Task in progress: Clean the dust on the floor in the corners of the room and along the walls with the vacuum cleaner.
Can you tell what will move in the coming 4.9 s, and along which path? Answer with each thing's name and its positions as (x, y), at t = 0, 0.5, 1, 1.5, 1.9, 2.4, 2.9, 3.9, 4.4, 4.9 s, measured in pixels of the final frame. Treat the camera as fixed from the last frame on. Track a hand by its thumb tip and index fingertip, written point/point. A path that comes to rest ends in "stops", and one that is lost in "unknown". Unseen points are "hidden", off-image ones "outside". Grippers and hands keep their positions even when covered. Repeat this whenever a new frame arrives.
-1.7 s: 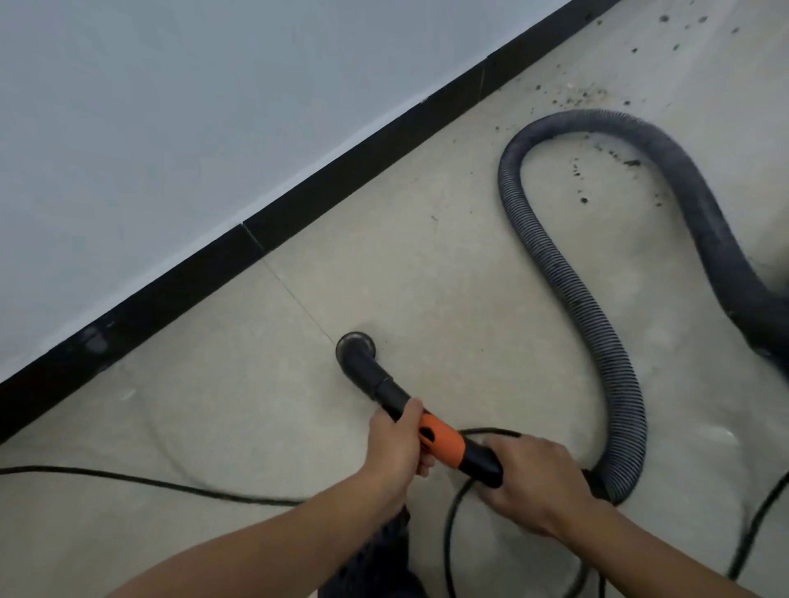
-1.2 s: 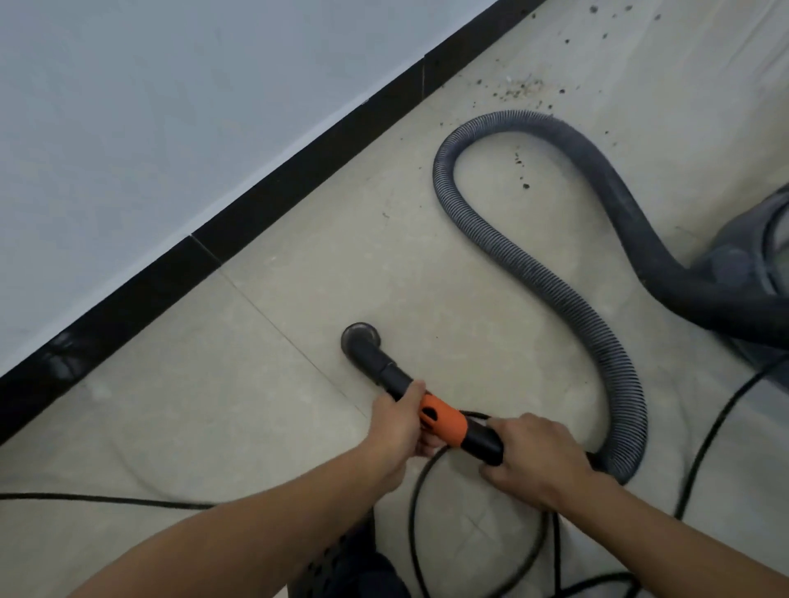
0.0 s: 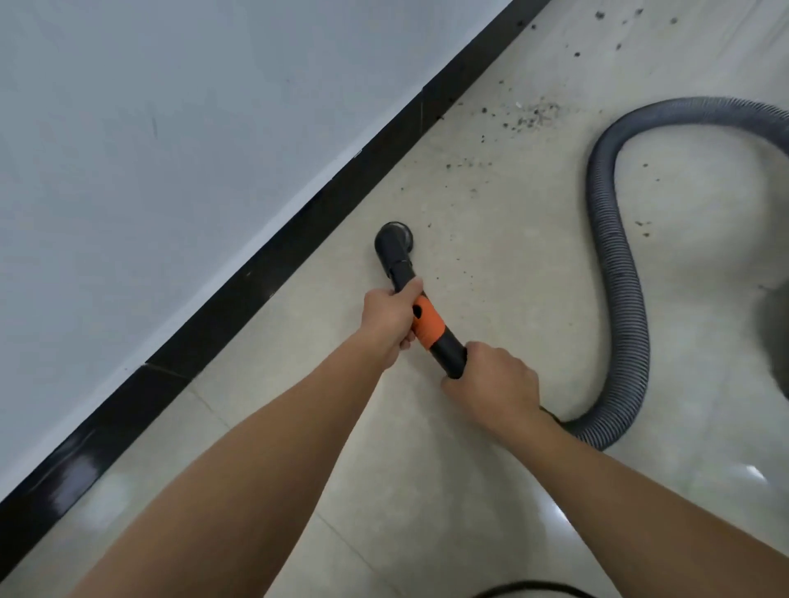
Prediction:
vacuum hose with black and orange brush wand: (428, 323) (548, 544) hidden hidden hidden hidden hidden hidden hidden hidden
left hand: (421, 282)/(417, 302) (542, 470)/(521, 495) (397, 166)/(312, 186) unknown
right hand: (450, 373)/(460, 362) outside unknown

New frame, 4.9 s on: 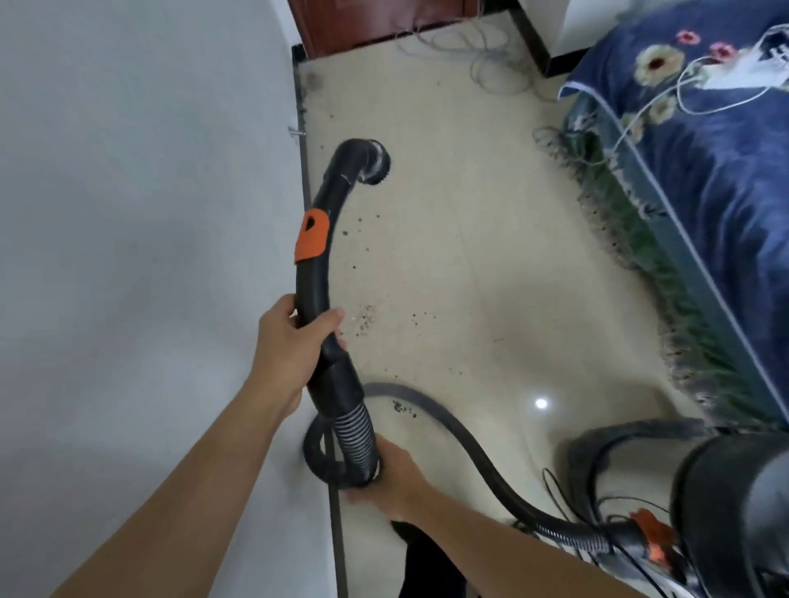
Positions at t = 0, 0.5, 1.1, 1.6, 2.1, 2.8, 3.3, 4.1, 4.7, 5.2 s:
vacuum hose with black and orange brush wand: (313, 265) (360, 259) (352, 176) (361, 110) (372, 153) (419, 251) (431, 332) (484, 374) (471, 407) (470, 363)
left hand: (341, 312)/(329, 306) (357, 299)/(349, 286) (327, 287)/(325, 278) (300, 229)/(267, 216) (391, 268)/(388, 278) (597, 298)/(591, 309) (573, 289)/(568, 299) (539, 322)/(535, 329) (510, 343)/(508, 356) (513, 331)/(509, 344)
right hand: (345, 498)/(350, 452) (368, 217)/(366, 231) (347, 136)/(345, 150) (346, 99)/(356, 110) (359, 155)/(357, 169) (400, 269)/(393, 270) (469, 329)/(465, 321) (496, 348)/(492, 349) (472, 387)/(469, 393) (474, 340)/(471, 343)

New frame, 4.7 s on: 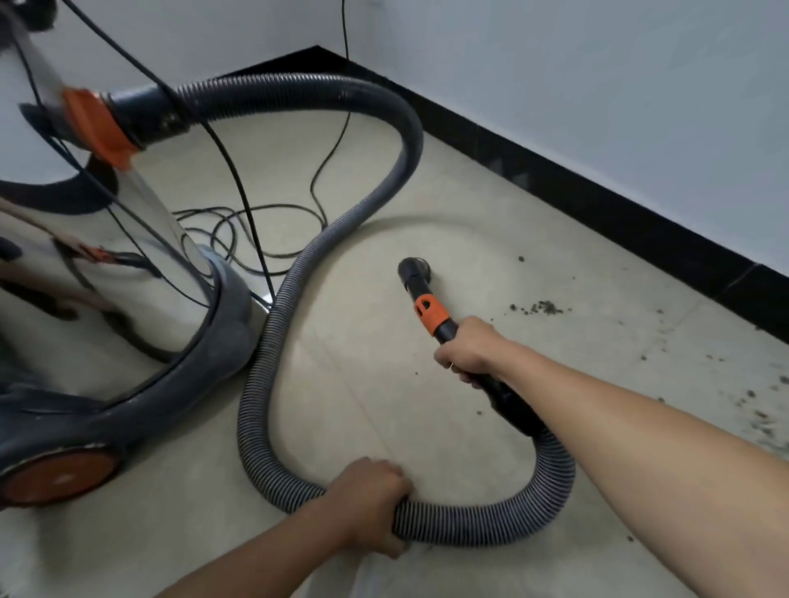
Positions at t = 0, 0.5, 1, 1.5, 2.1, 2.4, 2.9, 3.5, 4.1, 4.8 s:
vacuum hose with black and orange brush wand: (434, 318) (477, 419) (505, 319) (492, 298) (386, 280) (361, 246) (522, 229) (410, 372) (364, 445) (422, 445)
left hand: (402, 543)/(398, 503) (408, 595)/(404, 542) (437, 531)/(425, 492) (442, 494)/(433, 462) (412, 497)/(398, 467) (410, 478)/(394, 454) (405, 521)/(403, 481) (332, 561)/(329, 527) outside/(294, 574) (400, 527)/(394, 509)
right hand: (449, 361)/(449, 352) (499, 484)/(502, 469) (509, 362)/(518, 355) (502, 342)/(505, 334) (407, 315)/(407, 312) (378, 282)/(380, 280) (490, 249)/(500, 259) (363, 384)/(370, 389) (421, 376)/(418, 388) (463, 388)/(466, 402)

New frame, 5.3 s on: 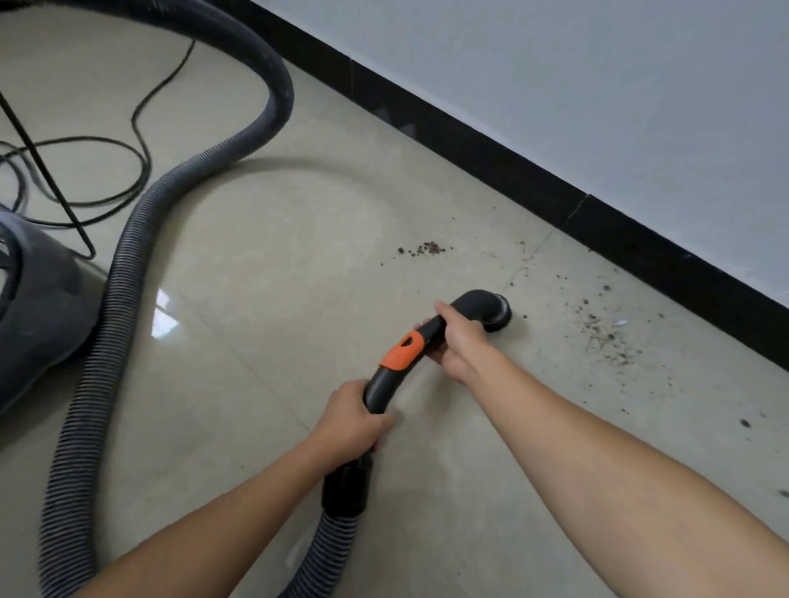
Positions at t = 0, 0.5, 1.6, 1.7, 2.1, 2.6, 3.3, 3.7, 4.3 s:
vacuum hose with black and orange brush wand: (401, 355) (304, 356) (393, 295) (366, 297) (379, 269) (419, 238) (402, 176) (457, 226) (572, 284)
left hand: (388, 420)/(380, 407) (303, 428)/(296, 422) (402, 349)/(393, 347) (377, 354)/(370, 351) (388, 324)/(380, 320) (432, 290)/(417, 285) (420, 214)/(412, 212) (461, 274)/(454, 269) (553, 327)/(547, 316)
right hand: (431, 310)/(434, 321) (318, 306)/(329, 315) (399, 254)/(407, 261) (369, 252)/(377, 260) (383, 221)/(387, 239) (421, 215)/(424, 223) (396, 155)/(402, 163) (461, 204)/(468, 213) (583, 264)/(582, 275)

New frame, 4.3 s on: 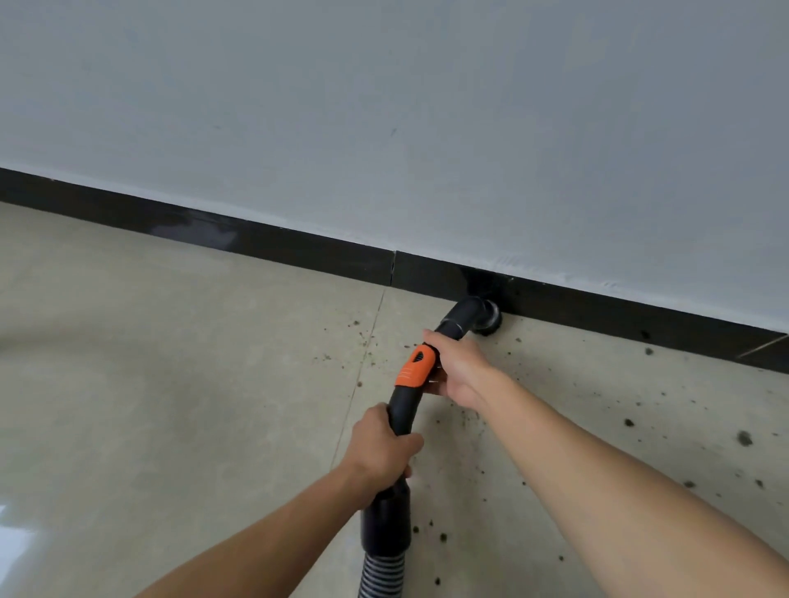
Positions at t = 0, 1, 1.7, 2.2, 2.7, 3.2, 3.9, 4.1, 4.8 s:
vacuum hose with black and orange brush wand: (415, 369) (389, 385) (245, 433) (307, 414) (296, 468) (170, 472) (256, 520) (182, 593) outside
left hand: (412, 440)/(403, 426) (390, 464)/(382, 449) (256, 530)/(249, 523) (309, 509)/(298, 498) (284, 583)/(275, 568) (181, 581)/(173, 569) outside outside outside
right hand: (418, 336)/(423, 346) (395, 348)/(400, 358) (251, 389)/(261, 394) (319, 373)/(328, 384) (298, 412)/(319, 426) (179, 425)/(189, 431) (279, 468)/(296, 470) (218, 540)/(236, 532) outside

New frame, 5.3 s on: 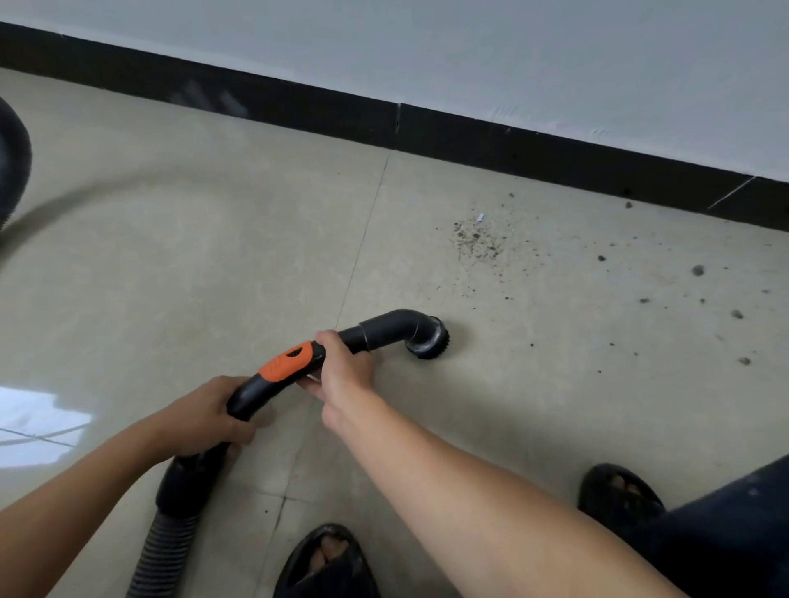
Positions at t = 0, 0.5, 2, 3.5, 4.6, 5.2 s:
vacuum hose with black and orange brush wand: (286, 365) (281, 335) (392, 255) (454, 210) (404, 325) (509, 336)
left hand: (246, 438)/(258, 412) (258, 411)/(252, 396) (372, 314)/(368, 306) (433, 259)/(429, 251) (359, 379)/(363, 366) (454, 370)/(453, 358)
right hand: (312, 342)/(322, 345) (304, 309)/(314, 312) (403, 235)/(407, 239) (464, 193)/(464, 199) (431, 306)/(433, 309) (535, 321)/(529, 325)

